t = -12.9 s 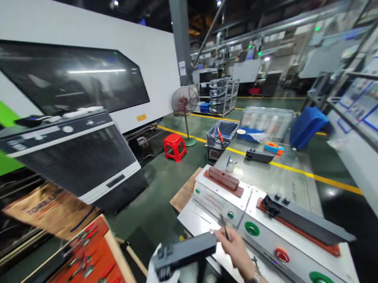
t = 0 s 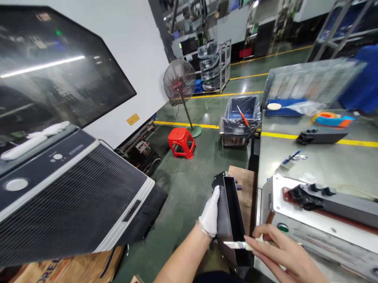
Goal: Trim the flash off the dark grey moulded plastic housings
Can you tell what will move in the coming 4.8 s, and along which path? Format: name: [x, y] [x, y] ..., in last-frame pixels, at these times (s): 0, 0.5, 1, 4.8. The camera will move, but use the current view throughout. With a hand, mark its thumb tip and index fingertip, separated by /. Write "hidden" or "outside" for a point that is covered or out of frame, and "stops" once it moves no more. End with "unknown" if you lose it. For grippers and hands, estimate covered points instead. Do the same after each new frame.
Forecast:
dark grey plastic housing: [232, 220] [208, 186] [193, 164] [187, 166]
metal trimming knife: [242, 245] [240, 170] [201, 148] [200, 154]
right hand: [258, 247]/[240, 236] [244, 176]/[241, 172] [202, 148]/[205, 150] [205, 160]/[202, 156]

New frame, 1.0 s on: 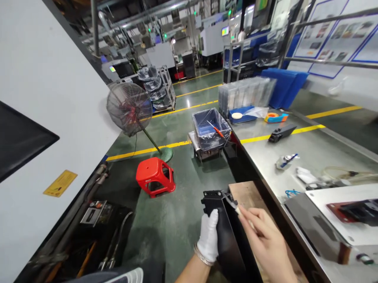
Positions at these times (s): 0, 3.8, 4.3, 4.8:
dark grey plastic housing: [230, 240] [257, 280] [244, 261] [240, 257]
metal trimming knife: [236, 208] [275, 245] [262, 240] [266, 233]
left hand: [215, 209]/[223, 208] [256, 233]/[269, 242] [218, 237]/[244, 251] [210, 233]/[233, 246]
right hand: [246, 215]/[240, 207] [302, 262]/[286, 251] [279, 262]/[269, 247] [288, 255]/[276, 241]

